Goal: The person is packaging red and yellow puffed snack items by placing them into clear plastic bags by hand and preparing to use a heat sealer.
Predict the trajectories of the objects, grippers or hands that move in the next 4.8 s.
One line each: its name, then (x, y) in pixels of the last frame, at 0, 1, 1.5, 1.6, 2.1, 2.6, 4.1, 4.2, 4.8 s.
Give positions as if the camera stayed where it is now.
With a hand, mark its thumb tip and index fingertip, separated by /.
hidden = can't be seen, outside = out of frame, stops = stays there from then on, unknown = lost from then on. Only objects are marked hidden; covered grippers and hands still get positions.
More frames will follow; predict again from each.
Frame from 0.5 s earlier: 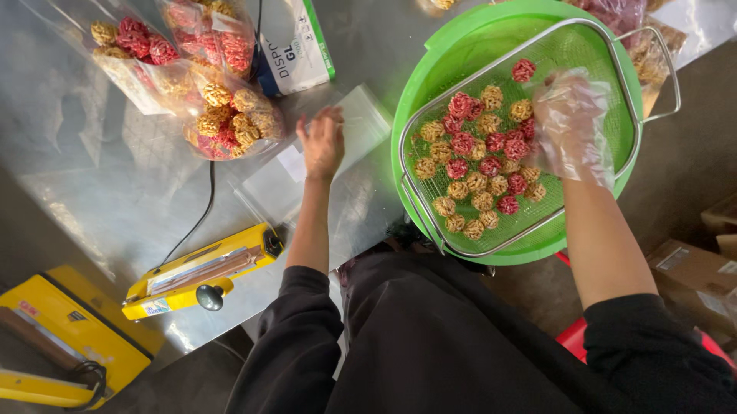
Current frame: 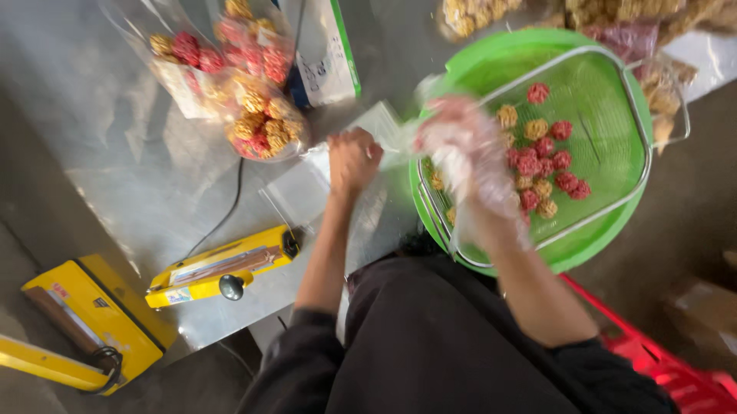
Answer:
clear plastic bag with label: (351, 149) (512, 179) (429, 225) (343, 294) (380, 240) (377, 240) (379, 246) (381, 243) (375, 242)
left hand: (373, 150)/(373, 145) (448, 226)/(454, 215) (551, 383)/(538, 387) (483, 298)/(478, 282) (354, 266)/(366, 230) (349, 257)/(338, 216) (352, 269)/(350, 221) (354, 270)/(349, 220) (355, 264)/(348, 208)
right hand: (443, 142)/(437, 120) (600, 78)/(571, 49) (401, 257)/(397, 223) (415, 278)/(407, 242) (461, 246)/(471, 189) (481, 249)/(484, 198) (446, 219)/(430, 175) (442, 208)/(425, 164) (400, 267)/(377, 228)

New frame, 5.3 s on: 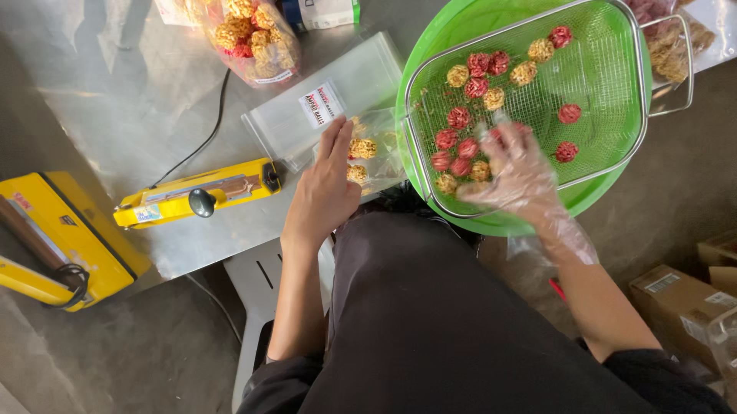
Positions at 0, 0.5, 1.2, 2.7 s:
left hand: (344, 185)/(346, 123) (345, 180)/(343, 111) (337, 191)/(330, 122) (349, 193)/(331, 124)
right hand: (460, 197)/(482, 123) (488, 169)/(489, 147) (417, 119)/(425, 74) (469, 101)/(486, 67)

